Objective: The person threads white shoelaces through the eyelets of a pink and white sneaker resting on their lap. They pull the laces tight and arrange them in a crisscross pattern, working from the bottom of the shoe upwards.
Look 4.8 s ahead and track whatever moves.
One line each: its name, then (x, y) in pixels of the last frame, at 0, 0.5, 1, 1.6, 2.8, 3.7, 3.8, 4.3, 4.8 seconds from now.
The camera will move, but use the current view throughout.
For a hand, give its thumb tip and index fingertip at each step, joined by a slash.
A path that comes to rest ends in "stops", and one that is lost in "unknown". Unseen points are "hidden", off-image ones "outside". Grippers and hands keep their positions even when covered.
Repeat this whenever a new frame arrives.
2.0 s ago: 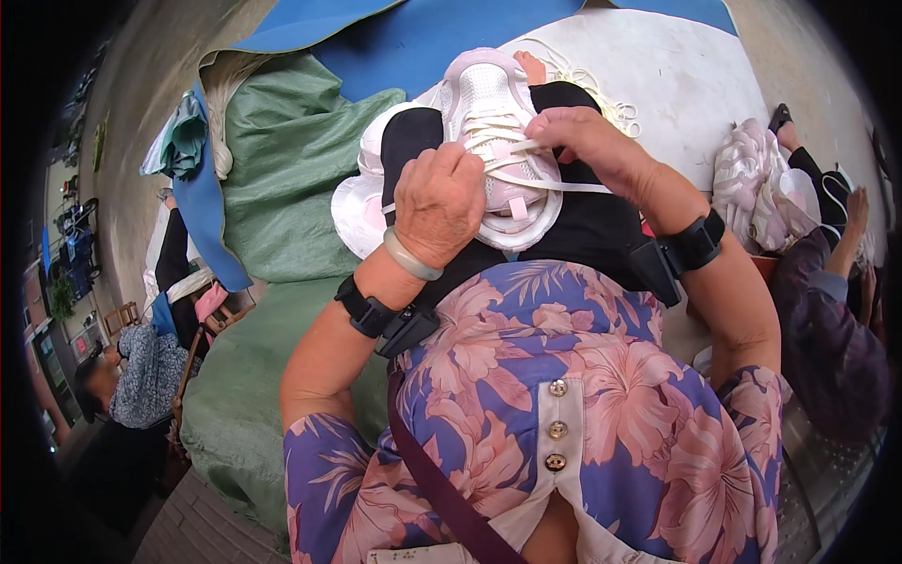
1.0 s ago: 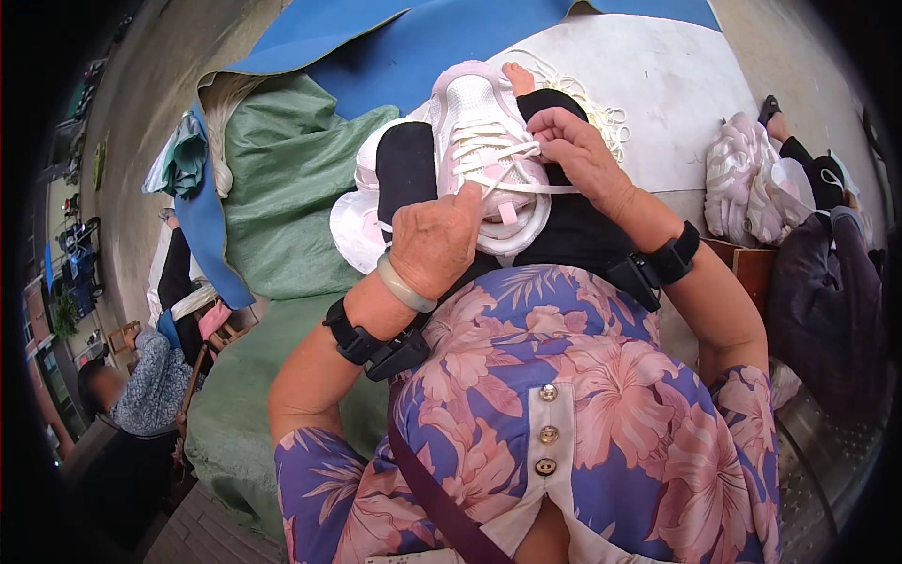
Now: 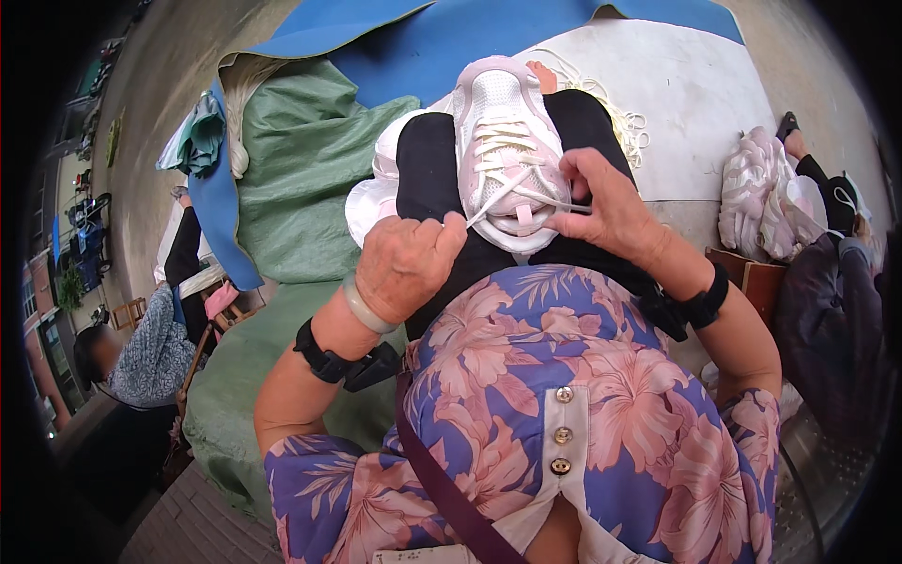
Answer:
left hand: (455, 238)/(453, 224) (486, 202)/(484, 168) (450, 239)/(453, 221) (426, 223)/(442, 190) (380, 261)/(411, 232) (350, 290)/(342, 297) (343, 278)/(336, 285) (421, 199)/(428, 211) (453, 183)/(461, 178)
right hand: (557, 211)/(567, 170) (556, 182)/(563, 155) (564, 191)/(566, 172) (565, 190)/(569, 171) (535, 92)/(523, 94) (690, 239)/(693, 239) (686, 236)/(690, 234) (596, 173)/(598, 188) (567, 164)/(566, 157)

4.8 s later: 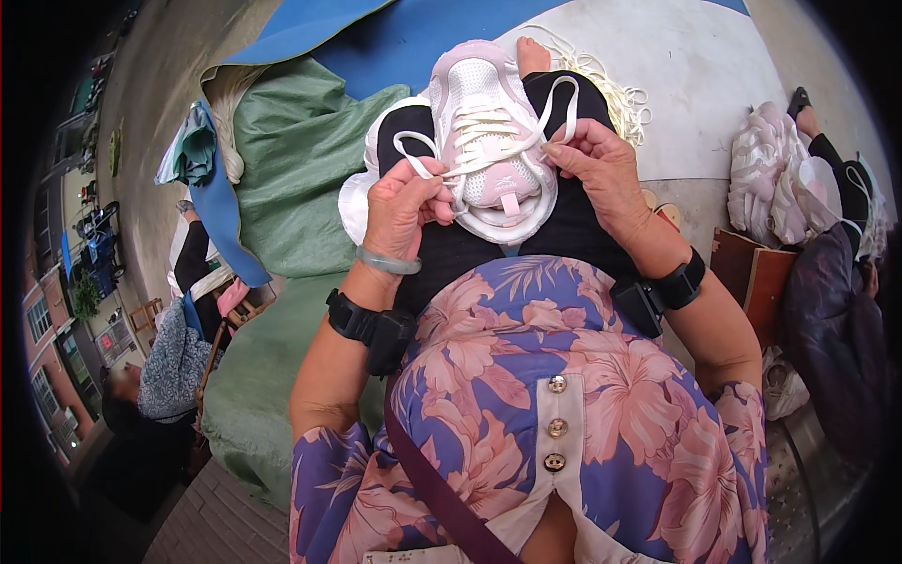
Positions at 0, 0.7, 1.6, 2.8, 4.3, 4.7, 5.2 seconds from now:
laced pink and white sneaker upper: (492, 144) (495, 139) (506, 122) (499, 125) (494, 129) stops
white shoelace: (492, 149) (497, 142) (531, 115) (527, 112) (507, 121) (501, 134) (491, 136)
left hand: (433, 176)/(443, 170) (442, 177)/(445, 179) (479, 151)/(478, 161) (481, 147)/(473, 157) (460, 145)/(460, 143) (473, 177)/(452, 151) (459, 171)/(438, 142)
right hand: (550, 148)/(550, 141) (554, 155)/(558, 153) (510, 174)/(508, 177) (497, 159)/(489, 153) (675, 194)/(677, 191) (565, 178)/(572, 148) (530, 169)/(539, 133)

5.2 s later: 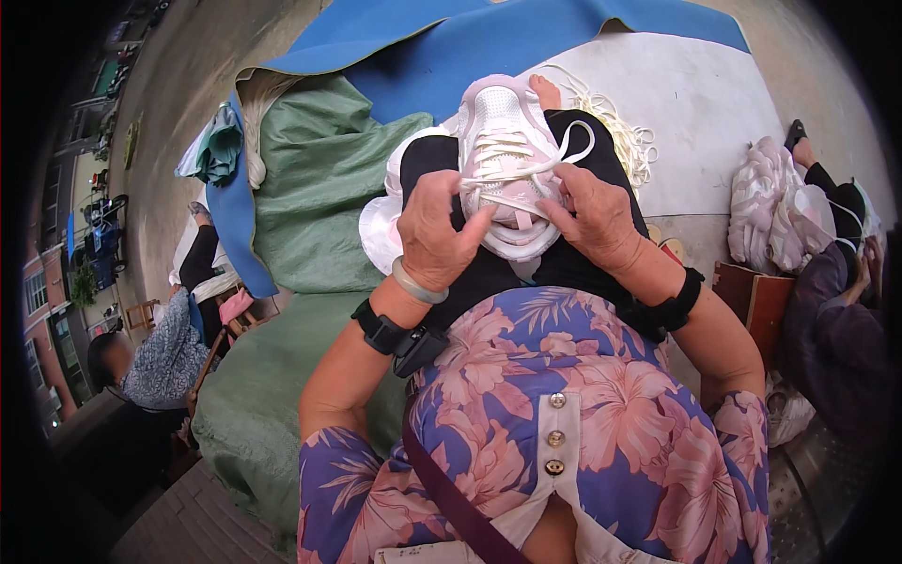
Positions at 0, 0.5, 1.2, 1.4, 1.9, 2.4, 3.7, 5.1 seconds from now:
laced pink and white sneaker upper: (509, 168) (494, 158) (494, 166) (496, 168) (508, 168) stops
left hand: (478, 204)/(461, 174) (522, 190)/(529, 191) (466, 205)/(463, 207) (351, 237)/(349, 239) (446, 208)/(439, 181) (462, 199)/(466, 188) (453, 239)/(457, 204) (438, 154)/(428, 159)
right hand: (545, 205)/(555, 172) (536, 197)/(544, 174) (534, 198)/(545, 160) (536, 203)/(551, 157) (553, 179)/(559, 170) (559, 155)/(555, 179) (573, 240)/(579, 205) (577, 138)/(587, 134)

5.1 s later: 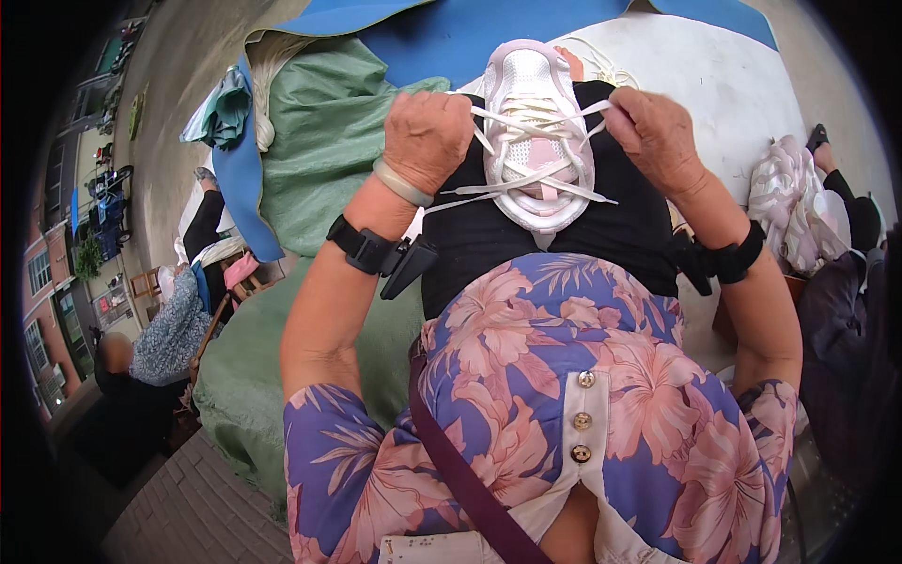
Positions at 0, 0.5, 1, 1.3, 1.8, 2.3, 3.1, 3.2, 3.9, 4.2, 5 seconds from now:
laced pink and white sneaker upper: (537, 137) (538, 137) (539, 138) (543, 136) (565, 137) (578, 135) (552, 126) (551, 129) (557, 139) (561, 138) (550, 68)
white shoelace: (537, 127) (539, 123) (537, 122) (524, 129) (512, 146) stops
unlaced pink and white sneaker upper: (389, 189) (389, 189) (389, 189) (389, 189) (420, 192) (433, 191) (271, 171) (283, 155) (382, 127) (409, 109) (532, 182)
left hand: (464, 113)/(453, 117) (493, 140)/(484, 156) (470, 139)/(473, 154) (422, 147)/(419, 152) (400, 216)/(378, 203) (416, 205)/(408, 207) (259, 179)/(265, 189) (264, 160)/(274, 174) (363, 178)/(403, 159) (440, 183)/(434, 159) (544, 280)/(535, 247)
right hand: (608, 108)/(617, 105) (583, 133)/(592, 150) (610, 125)/(606, 148) (602, 161)/(604, 150) (611, 191)/(621, 145) (628, 195)/(637, 145) (605, 153)/(609, 132) (601, 156)/(606, 135) (601, 172)/(607, 147) (606, 170)/(609, 143) (595, 163)/(607, 137)

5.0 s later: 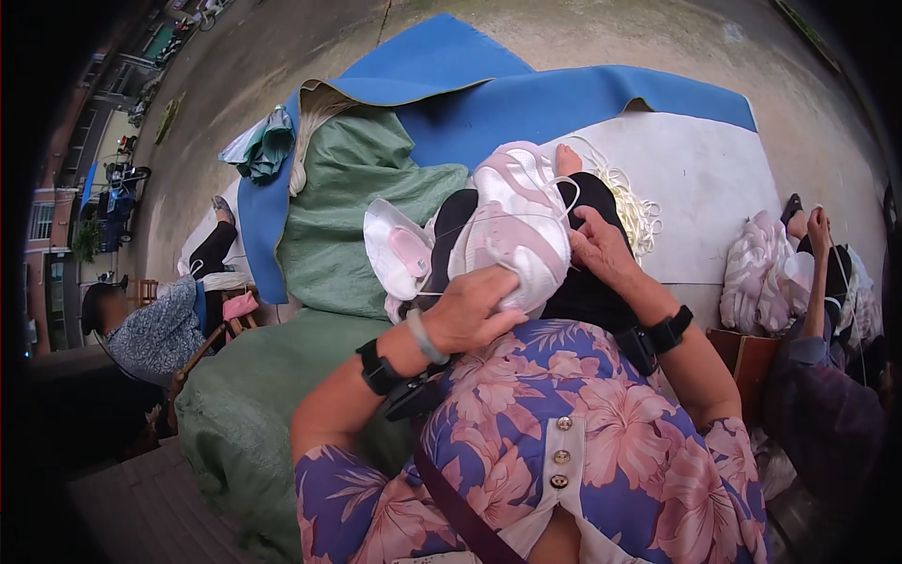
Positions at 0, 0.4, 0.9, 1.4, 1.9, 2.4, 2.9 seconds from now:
laced pink and white sneaker upper: (536, 158) (534, 165) (532, 175) (553, 314) (530, 318) (541, 311) (558, 286)
unlaced pink and white sneaker upper: (513, 237) (523, 221) (507, 237) (530, 235) (522, 226) (534, 221) (554, 212)
left hand: (519, 320)/(513, 292) (536, 301)/(536, 289) (446, 216)/(436, 226) (462, 205)/(464, 201) (481, 271)/(478, 241) (504, 265)/(493, 243) (535, 222)/(519, 219)
right hand: (564, 233)/(576, 215) (546, 272)/(574, 218) (544, 289)/(556, 223) (583, 302)/(586, 239) (564, 299)/(575, 234) (574, 292)/(588, 234) (586, 256)/(595, 205)

